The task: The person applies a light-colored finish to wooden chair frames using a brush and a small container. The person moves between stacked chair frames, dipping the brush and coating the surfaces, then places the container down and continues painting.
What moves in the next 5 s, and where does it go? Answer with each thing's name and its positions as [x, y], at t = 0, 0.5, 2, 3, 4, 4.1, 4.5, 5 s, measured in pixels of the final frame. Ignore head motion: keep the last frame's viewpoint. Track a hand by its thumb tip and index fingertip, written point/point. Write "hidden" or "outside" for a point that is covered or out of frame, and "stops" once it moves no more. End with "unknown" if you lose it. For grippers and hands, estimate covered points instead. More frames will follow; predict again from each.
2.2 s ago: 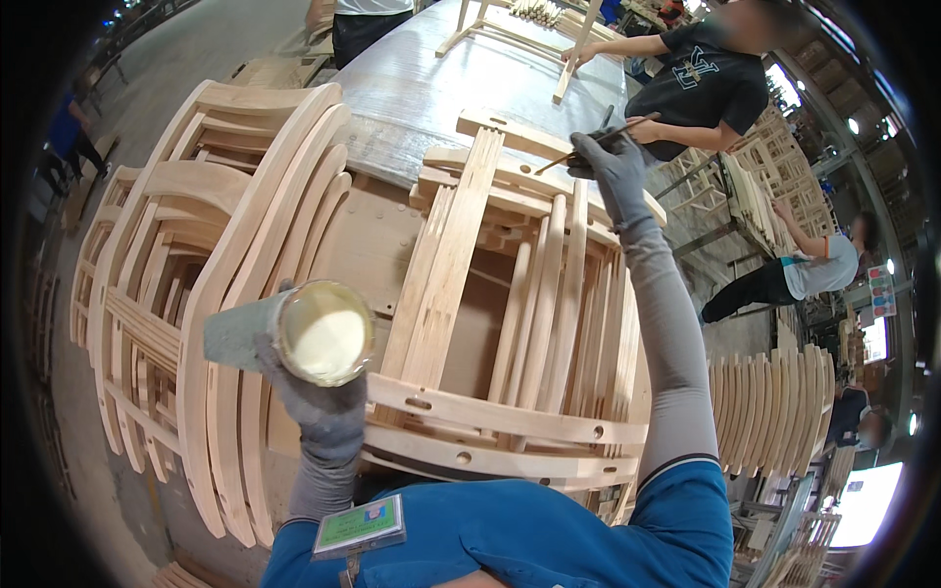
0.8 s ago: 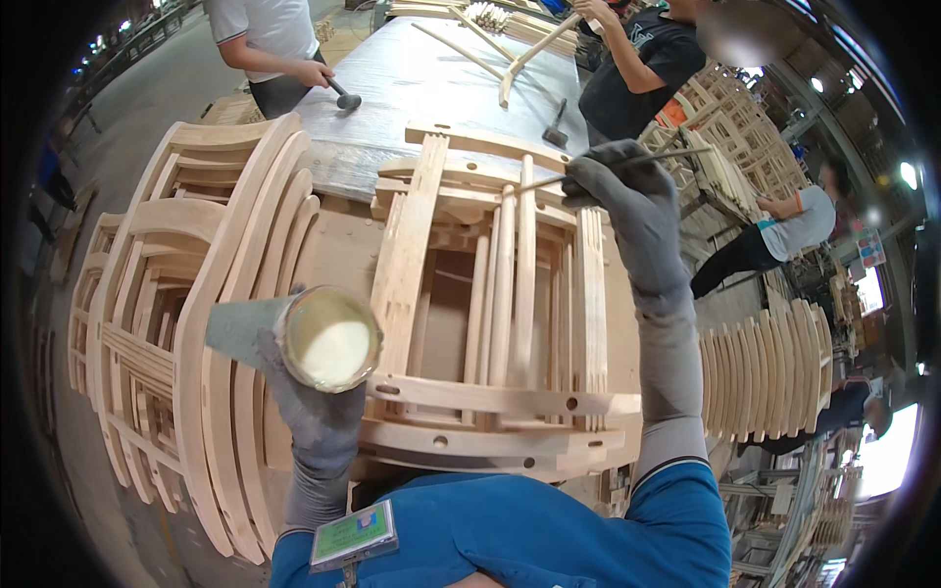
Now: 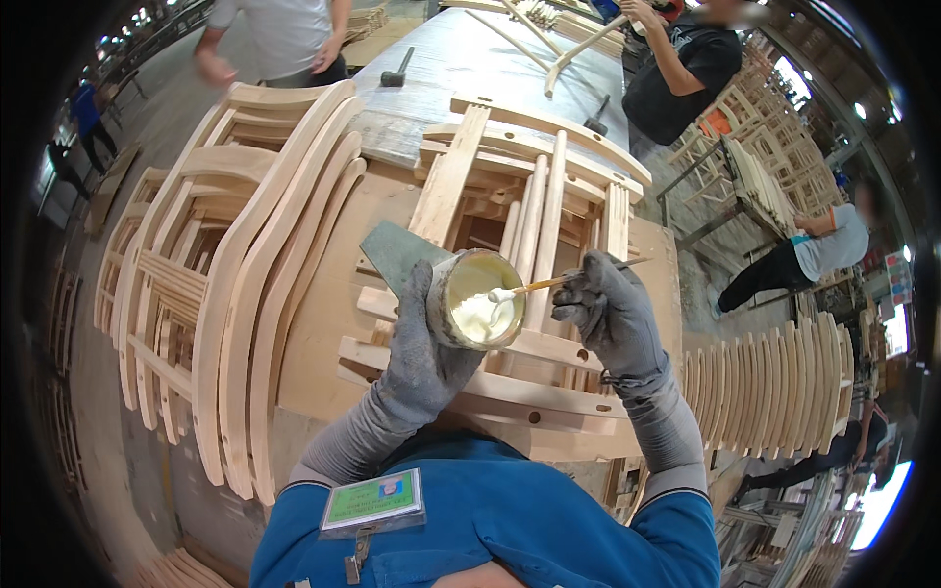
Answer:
small cup of cream-colored finish: [478, 300] [449, 250] [286, 258] [489, 374] [448, 398] [440, 398] [431, 400] [418, 399]
thin wooden brush: [573, 278] [657, 212] [638, 177] [619, 392] [658, 413] [658, 410] [659, 403] [636, 400]
left hand: [416, 268]/[476, 258] [409, 234]/[442, 215] [251, 262]/[287, 223] [432, 338]/[486, 324] [396, 376]/[452, 355] [386, 377]/[443, 353] [388, 386]/[434, 351] [385, 401]/[411, 351]
right hand: [597, 262]/[585, 260] [665, 192]/[654, 196] [639, 158]/[640, 164] [582, 404]/[587, 384] [669, 406]/[663, 406] [668, 404]/[663, 404] [640, 399]/[644, 400] [615, 402]/[629, 404]

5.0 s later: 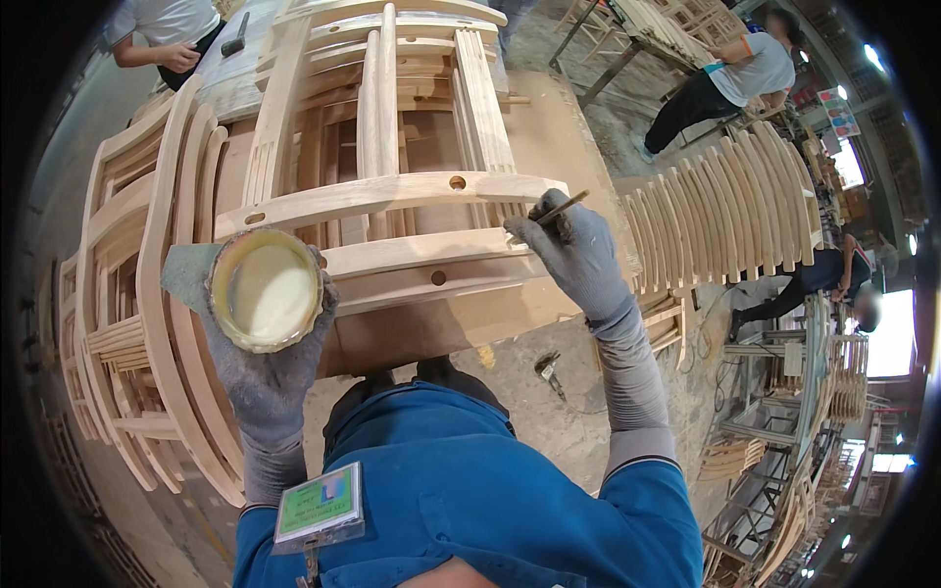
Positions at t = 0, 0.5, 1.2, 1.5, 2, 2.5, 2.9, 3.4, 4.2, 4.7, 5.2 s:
small cup of cream-colored finish: [266, 290] [257, 291] [243, 285] [231, 294] [260, 356] [226, 398] [234, 434] [293, 554] [215, 585] [132, 529] [111, 503]
thin wooden brush: [548, 216] [577, 215] [583, 260] [597, 267] [362, 376] [347, 381] [393, 432] outside outside [148, 569] [138, 552]
left hand: [223, 301]/[247, 242] [207, 293]/[248, 239] [191, 286]/[236, 236] [180, 302]/[218, 250] [205, 330]/[253, 304] [187, 377]/[215, 355] [198, 417]/[219, 401] [251, 531]/[279, 533] [185, 571]/[203, 567] [110, 517]/[117, 503] [114, 514]/[97, 480]
right hand: [521, 225]/[543, 224] [551, 221]/[556, 220] [597, 258]/[600, 251] [605, 263]/[606, 260] [334, 373]/[355, 372] [351, 389]/[360, 397] [399, 440]/[397, 421] outside outside [148, 564]/[143, 562] [142, 561]/[142, 557]

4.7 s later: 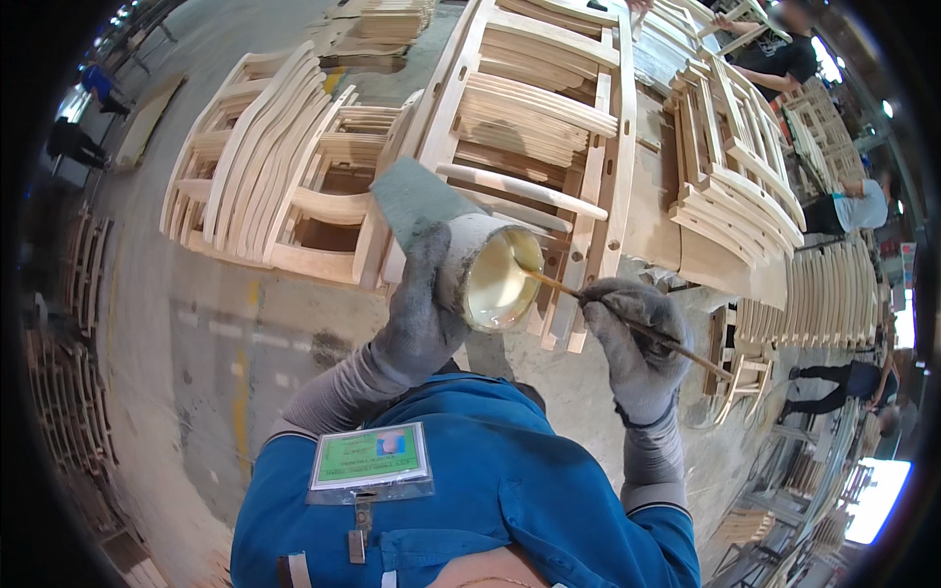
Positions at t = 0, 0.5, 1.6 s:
small cup of cream-colored finish: [491, 273] [487, 207] [421, 188]
thin wooden brush: [625, 320] [592, 289] [656, 248]
left hand: [427, 228]/[486, 219] [464, 226]/[444, 167] [387, 178]/[395, 157]
right hand: [582, 324]/[606, 308] [593, 308]/[614, 297] [649, 240]/[650, 242]

